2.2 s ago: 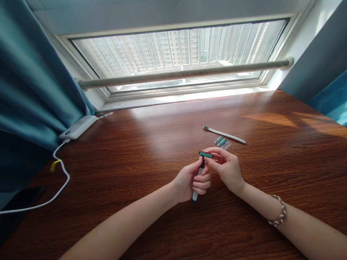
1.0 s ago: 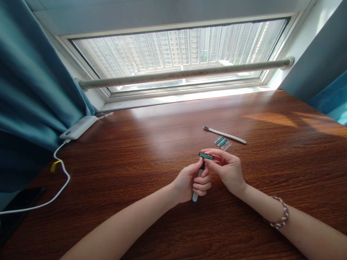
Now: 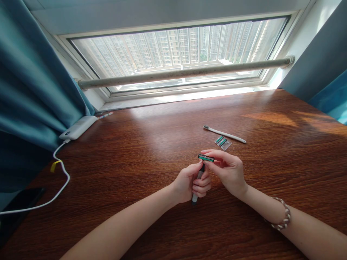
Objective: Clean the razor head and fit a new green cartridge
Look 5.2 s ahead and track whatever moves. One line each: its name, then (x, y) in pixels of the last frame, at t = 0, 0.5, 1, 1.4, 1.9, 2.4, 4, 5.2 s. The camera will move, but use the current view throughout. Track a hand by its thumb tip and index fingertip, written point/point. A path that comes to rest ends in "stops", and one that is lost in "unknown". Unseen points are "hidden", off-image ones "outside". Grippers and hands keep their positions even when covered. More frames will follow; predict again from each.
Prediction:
gray razor with green head: (199, 176) (199, 176) (199, 176) (197, 172) (197, 171) (194, 161) (182, 153) (180, 153)
white toothbrush: (224, 134) (224, 134) (224, 134) (224, 134) (224, 134) (224, 134) (239, 121) (212, 165)
left hand: (202, 161)/(202, 179) (202, 161)/(202, 178) (202, 160)/(201, 178) (198, 159)/(204, 173) (197, 155)/(204, 170) (197, 153)/(200, 159) (185, 146)/(187, 147) (183, 147)/(183, 148)
right hand: (207, 163)/(205, 156) (208, 163)/(206, 156) (206, 164)/(206, 151) (205, 167)/(206, 152) (205, 165)/(204, 152) (204, 157)/(202, 155) (237, 130)/(237, 129) (217, 164)/(218, 170)

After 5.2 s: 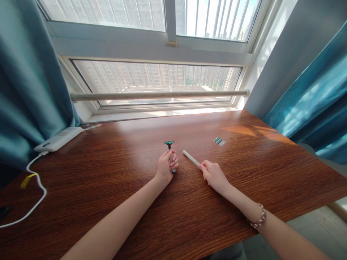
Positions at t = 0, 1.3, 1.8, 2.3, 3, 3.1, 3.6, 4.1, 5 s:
gray razor with green head: (171, 157) (173, 158) (174, 158) (176, 159) (176, 159) (175, 159) (177, 159) (180, 158) (237, 138)
white toothbrush: (197, 164) (271, 158) (264, 149) (318, 156) (230, 138) (238, 138) (231, 136) (177, 167) (240, 136)
clear case of green cartridges: (219, 142) (219, 142) (219, 142) (219, 142) (228, 139) (234, 139) (239, 139) (243, 139) (243, 139)
left hand: (174, 151)/(174, 153) (177, 153)/(177, 154) (177, 152)/(177, 155) (179, 152)/(179, 155) (179, 152)/(179, 155) (179, 152)/(180, 155) (181, 152)/(181, 155) (182, 153)/(180, 154) (183, 154)/(181, 150)
right hand: (201, 164)/(202, 170) (270, 170)/(263, 159) (273, 157)/(269, 151) (303, 150)/(304, 152) (229, 142)/(238, 135) (234, 141)/(244, 135) (230, 141)/(232, 138) (185, 168)/(186, 171) (238, 144)/(240, 145)

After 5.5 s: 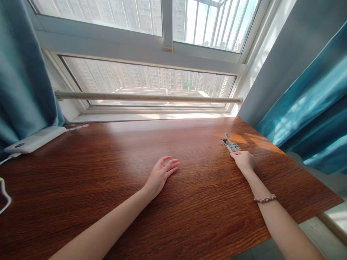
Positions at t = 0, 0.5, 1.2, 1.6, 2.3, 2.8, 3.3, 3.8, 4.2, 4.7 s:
white toothbrush: (232, 146) (231, 147) (237, 146) (246, 145) (241, 148) stops
left hand: (172, 162)/(171, 158) (172, 162)/(172, 159) (172, 162)/(173, 160) (172, 161)/(173, 159) (172, 160)/(173, 160) (172, 160)/(174, 161) (178, 175)/(179, 160) (187, 179)/(192, 175) (187, 177)/(192, 174) (186, 177)/(191, 173)
right hand: (231, 154)/(234, 154) (230, 153)/(234, 154) (234, 152)/(238, 154) (247, 148)/(248, 148) (243, 151)/(242, 149) (243, 149)/(244, 147) (178, 194)/(171, 169) (179, 186)/(168, 179) (178, 182)/(168, 176) (177, 182)/(168, 176)

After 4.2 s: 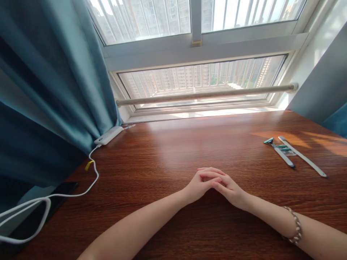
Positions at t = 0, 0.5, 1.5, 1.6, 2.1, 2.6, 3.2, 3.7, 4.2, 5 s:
gray razor with green head: (281, 153) (281, 153) (281, 153) (281, 153) (281, 153) (281, 153) (281, 153) (280, 152) (239, 158) (195, 158)
white toothbrush: (303, 157) (303, 157) (303, 157) (303, 157) (303, 157) (303, 157) (303, 157) (299, 150) (256, 157) (217, 162)
clear case of green cartridges: (286, 150) (286, 150) (286, 150) (286, 150) (286, 150) (286, 150) (286, 150) (282, 147) (244, 151) (206, 153)
left hand: (222, 180)/(227, 177) (221, 180)/(227, 176) (220, 179)/(224, 172) (219, 179)/(225, 172) (218, 175)/(227, 171) (219, 176)/(223, 173) (220, 178)/(225, 182) (220, 177)/(225, 182) (219, 179)/(225, 184) (205, 166)/(203, 154)
right hand: (212, 184)/(201, 176) (211, 183)/(201, 176) (210, 183)/(201, 173) (210, 182)/(201, 171) (211, 181)/(203, 167) (269, 152)/(265, 142) (288, 151)/(292, 147) (276, 154)/(277, 147) (238, 156)/(243, 155) (215, 162)/(212, 157)

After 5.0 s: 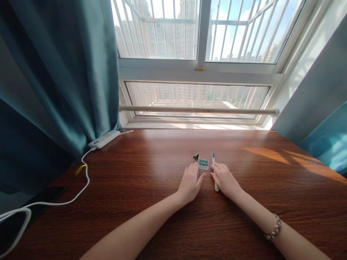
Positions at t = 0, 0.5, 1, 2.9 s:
left hand: (204, 175)/(201, 165) (202, 181)/(206, 173) (199, 180)/(204, 172) (222, 224)/(218, 214)
right hand: (212, 172)/(209, 167) (213, 178)/(210, 166) (222, 168)/(220, 158) unknown

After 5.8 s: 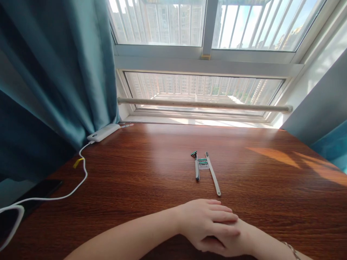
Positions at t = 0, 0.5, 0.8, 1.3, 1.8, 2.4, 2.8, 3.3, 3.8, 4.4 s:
gray razor with green head: (196, 167) (196, 167) (196, 167) (196, 167) (198, 167) (195, 160) (192, 153) (196, 155) (215, 178) (209, 197)
white toothbrush: (213, 173) (213, 173) (213, 173) (213, 173) (215, 173) (219, 171) (227, 170) (229, 170) (234, 172) (234, 172)
left hand: (225, 253)/(237, 234) (229, 244)/(238, 228) (229, 246)/(238, 229) (202, 176)/(202, 176) (205, 179)/(195, 177) (196, 171)/(192, 173) (192, 164)/(194, 170) (195, 167)/(196, 172) (211, 195)/(209, 194) (213, 181)/(218, 189)

